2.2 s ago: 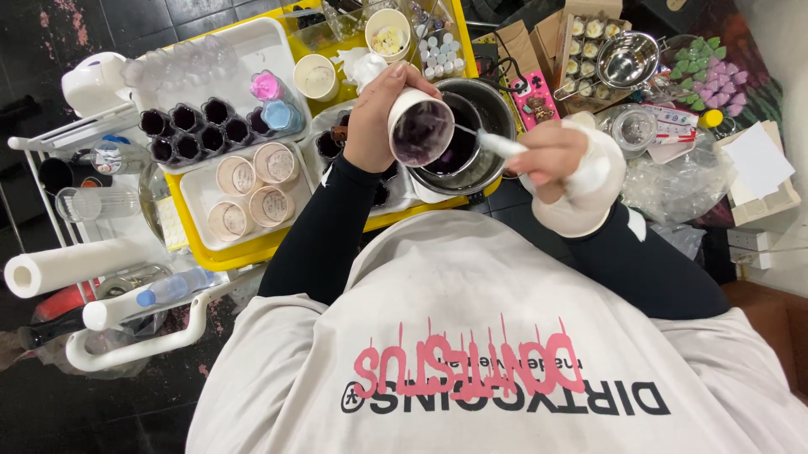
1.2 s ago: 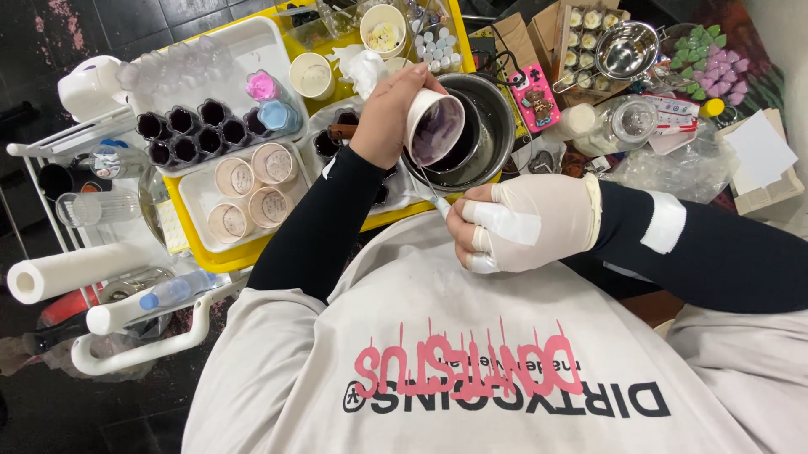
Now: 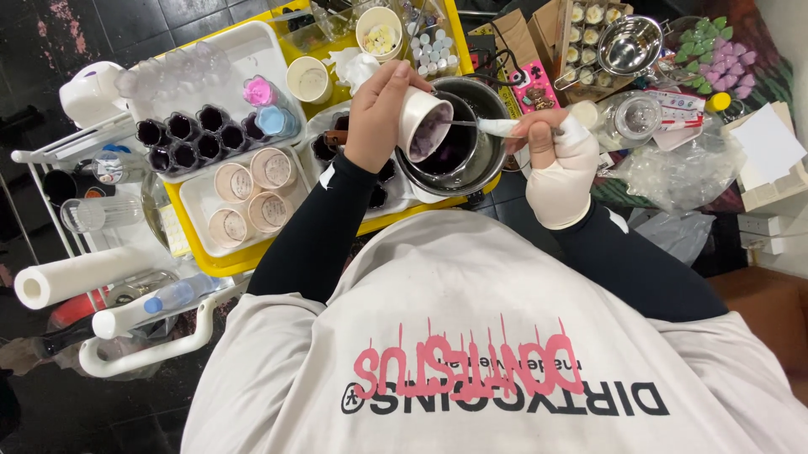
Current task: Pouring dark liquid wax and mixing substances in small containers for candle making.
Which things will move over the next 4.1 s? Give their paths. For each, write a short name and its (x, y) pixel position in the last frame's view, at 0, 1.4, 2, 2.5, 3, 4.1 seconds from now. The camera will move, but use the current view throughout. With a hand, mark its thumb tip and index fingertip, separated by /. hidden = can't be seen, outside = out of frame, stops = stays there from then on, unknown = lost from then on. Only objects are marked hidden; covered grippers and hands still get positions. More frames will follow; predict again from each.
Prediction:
metal spatula with white handle: (490, 126) (475, 125) (475, 119) (483, 110) (483, 107) (496, 156)
left hand: (401, 67)/(422, 91) (403, 73)/(416, 76) (413, 87)/(421, 83) (400, 85)/(410, 80) stops
right hand: (534, 128)/(521, 131) (500, 128)/(494, 128) (496, 122)/(493, 123) (509, 86)/(502, 96) (505, 75)/(498, 86) (523, 192)/(509, 183)

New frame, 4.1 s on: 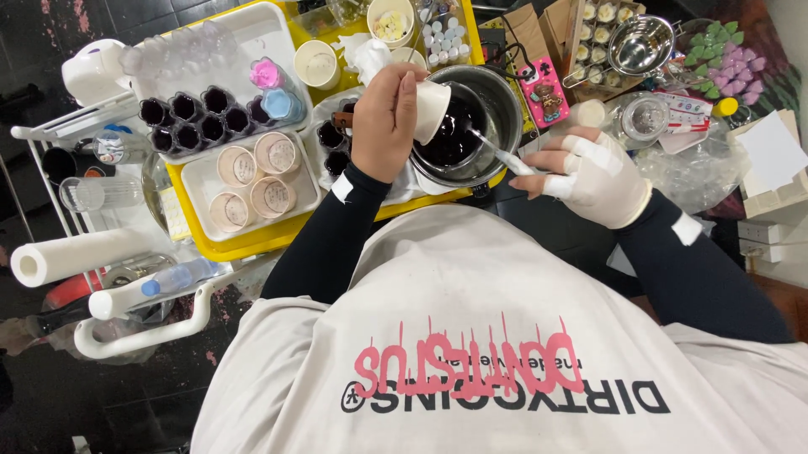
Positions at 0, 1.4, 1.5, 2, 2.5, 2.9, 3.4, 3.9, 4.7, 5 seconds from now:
metal spatula with white handle: (504, 155) (523, 103) (518, 105) (512, 132) (502, 119) (497, 121) (484, 114) (488, 116) (482, 124) (487, 122)
right hand: (530, 193)/(516, 184) (568, 83)/(559, 85) (558, 93)/(547, 94) (529, 130)/(530, 131) (513, 109)/(514, 111) (514, 94)/(508, 104) (490, 103)/(491, 100) (497, 107)/(486, 96) (482, 133)/(484, 119) (483, 129)/(486, 114)

